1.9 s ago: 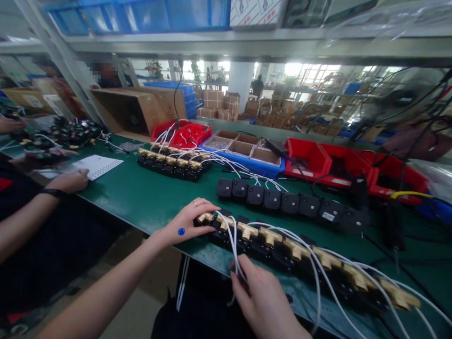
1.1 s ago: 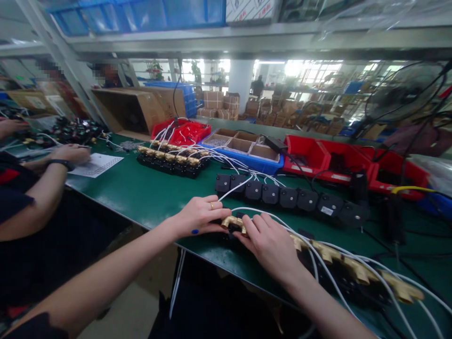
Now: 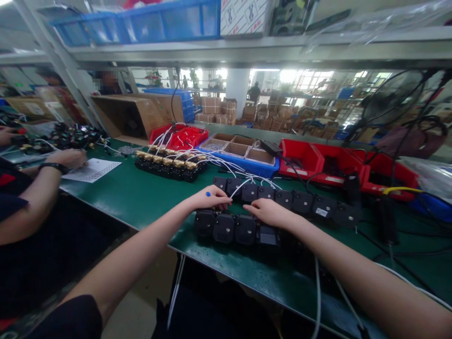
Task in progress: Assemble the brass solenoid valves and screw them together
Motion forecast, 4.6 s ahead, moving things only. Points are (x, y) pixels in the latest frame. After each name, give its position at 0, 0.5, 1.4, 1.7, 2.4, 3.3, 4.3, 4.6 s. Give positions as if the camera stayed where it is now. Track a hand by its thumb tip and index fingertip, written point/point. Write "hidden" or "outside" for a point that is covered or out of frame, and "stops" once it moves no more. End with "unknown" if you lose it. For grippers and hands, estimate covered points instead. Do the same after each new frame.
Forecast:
four-valve brass manifold with black housings and white cables: (343, 276) (343, 276) (343, 276) (343, 276) (370, 271) (365, 272) (352, 279) (331, 254)
left hand: (234, 200)/(229, 207) (233, 250)/(239, 219) (240, 186)/(247, 180) (207, 177)/(202, 173) (312, 254)/(322, 240) (320, 259)/(327, 232) (355, 267)/(329, 253) (332, 233)/(310, 233)
right hand: (244, 206)/(254, 212) (264, 242)/(259, 224) (277, 266)/(272, 258) (276, 267)/(269, 260) outside outside/(416, 236) (377, 261)/(363, 261) (347, 234)/(341, 242)

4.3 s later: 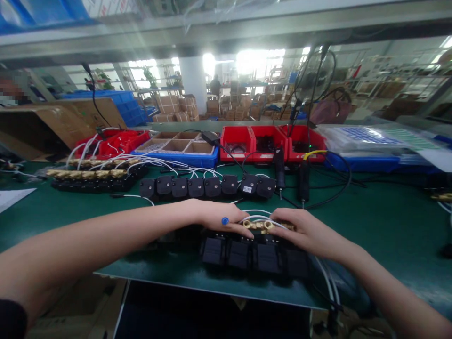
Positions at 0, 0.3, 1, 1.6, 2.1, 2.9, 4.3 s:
four-valve brass manifold with black housings and white cables: (155, 239) (155, 239) (157, 230) (148, 235) (151, 234) (171, 236) (169, 236)
four-valve brass manifold with black housings and white cables: (254, 250) (251, 230) (252, 232) (254, 232) (253, 231) (268, 237) (268, 237)
left hand: (254, 238)/(241, 231) (250, 211)/(238, 216) (194, 243)/(192, 206) (202, 250)/(204, 213) (207, 243)/(211, 216) (152, 239)/(133, 219) (144, 170)/(165, 178)
right hand: (269, 227)/(271, 229) (259, 208)/(264, 216) (223, 245)/(225, 211) (251, 230)/(255, 206) (266, 234)/(272, 217) (206, 247)/(198, 220) (239, 176)/(238, 164)

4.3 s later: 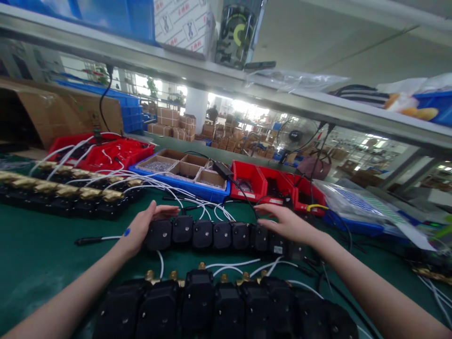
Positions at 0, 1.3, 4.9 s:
left hand: (160, 201)/(176, 211) (153, 201)/(166, 219) outside
right hand: (261, 223)/(258, 207) (262, 187)/(267, 185) outside

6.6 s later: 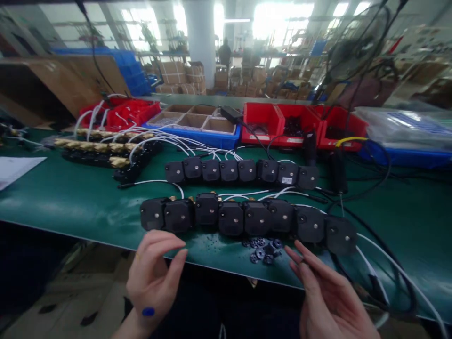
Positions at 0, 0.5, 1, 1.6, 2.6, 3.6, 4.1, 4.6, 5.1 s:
four-valve brass manifold with black housings and white cables: (193, 214) (198, 217) (186, 221) (189, 220) (197, 219) stops
left hand: (182, 246)/(185, 247) (136, 205)/(159, 199) (142, 220)/(151, 200) (143, 217)/(153, 202) (146, 221)/(156, 206) (156, 204)/(167, 198) (162, 225)/(176, 206) (165, 225)/(179, 206) (163, 230)/(178, 206)
right hand: (300, 269)/(302, 261) (152, 231)/(149, 226) (135, 221)/(131, 216) (137, 224)/(136, 223) (136, 228)/(132, 221) (235, 262)/(230, 246) (207, 263)/(210, 251) (189, 250)/(188, 249) (164, 222)/(162, 221)

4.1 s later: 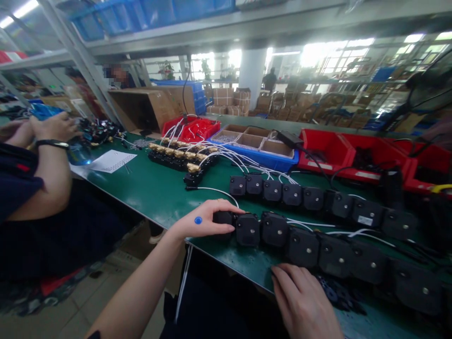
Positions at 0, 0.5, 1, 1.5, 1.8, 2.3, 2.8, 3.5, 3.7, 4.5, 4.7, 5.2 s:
left hand: (235, 229)/(247, 215) (238, 230)/(249, 215) (236, 234)/(248, 215) (239, 226)/(249, 214) (243, 229)/(249, 217) (245, 228)/(247, 217) (245, 226)/(247, 210) (269, 230)/(277, 213) (266, 234)/(278, 214) (267, 227)/(281, 214) (269, 227)/(280, 214) (271, 227)/(277, 214)
right hand: (277, 282)/(273, 270) (257, 262)/(250, 260) (241, 227)/(239, 225) (242, 232)/(238, 222) (241, 229)/(242, 230) (245, 229)/(242, 226) (301, 277)/(297, 268) (286, 289)/(274, 277) (283, 278)/(276, 278) (275, 227)/(269, 222) stops

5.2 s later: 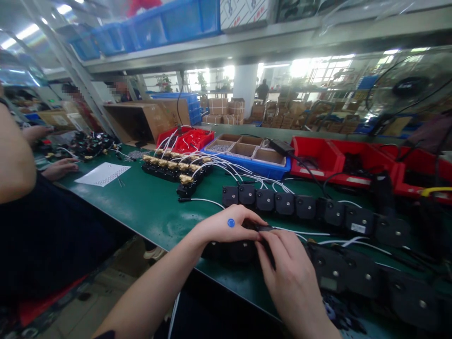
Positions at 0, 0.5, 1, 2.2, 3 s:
left hand: (264, 241)/(270, 226) (263, 240)/(270, 225) (266, 240)/(271, 225) (288, 259)/(296, 238) (292, 262)/(298, 241)
right hand: (265, 241)/(261, 237) (264, 241)/(263, 240) (292, 266)/(288, 256) (312, 316)/(299, 293) (294, 262)/(290, 252)

